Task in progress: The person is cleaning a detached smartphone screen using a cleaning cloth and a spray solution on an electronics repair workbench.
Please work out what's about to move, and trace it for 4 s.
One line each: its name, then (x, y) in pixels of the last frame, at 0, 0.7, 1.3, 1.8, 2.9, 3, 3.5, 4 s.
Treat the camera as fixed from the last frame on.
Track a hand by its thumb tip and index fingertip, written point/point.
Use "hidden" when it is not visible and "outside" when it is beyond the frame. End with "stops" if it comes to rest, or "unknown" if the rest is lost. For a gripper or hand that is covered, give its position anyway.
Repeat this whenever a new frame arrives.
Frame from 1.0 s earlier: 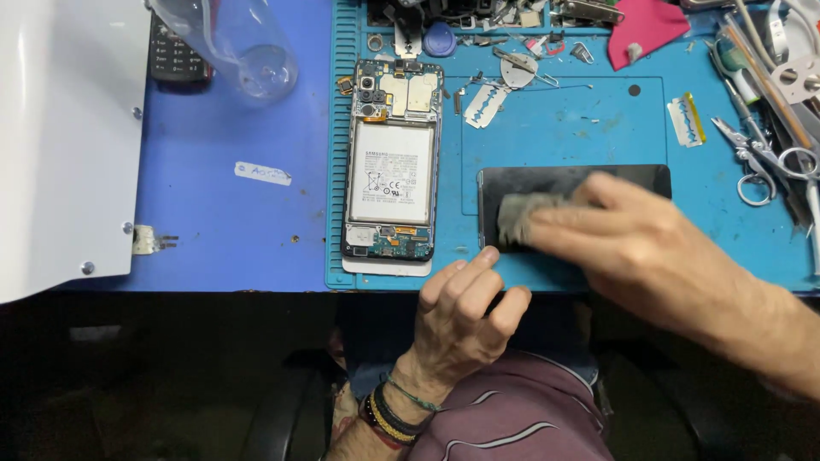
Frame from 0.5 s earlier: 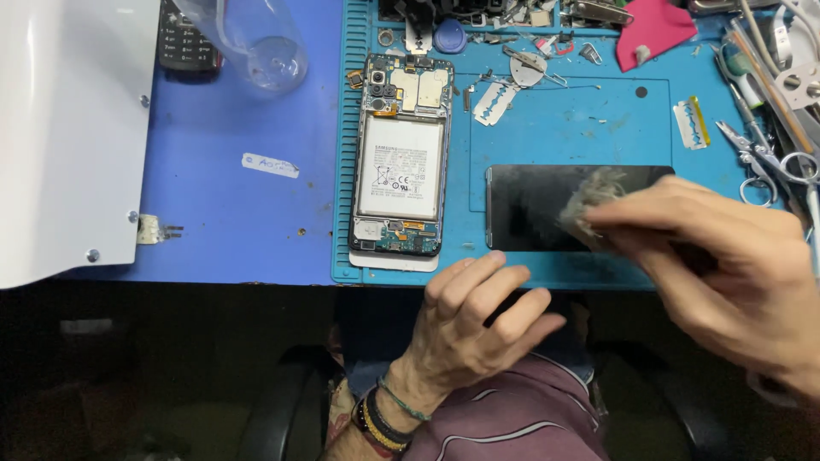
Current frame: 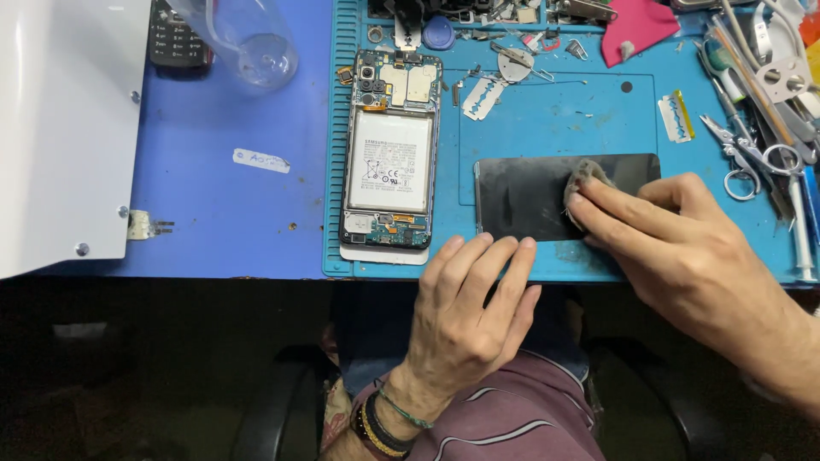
gray cleaning cloth: (586, 187) (522, 200) (503, 197) (494, 193) (510, 185) (530, 169) (520, 183) (517, 211)
left hand: (532, 286)/(530, 239) (535, 284)/(529, 256) (539, 283)/(520, 277) (534, 280)/(522, 271) (544, 285)/(527, 268) stops
right hand: (611, 244)/(574, 200) (569, 240)/(512, 206) (541, 240)/(485, 210) (524, 243)/(480, 191) (537, 239)/(493, 182) (541, 228)/(504, 177) (537, 232)/(502, 177) (545, 265)/(501, 197)

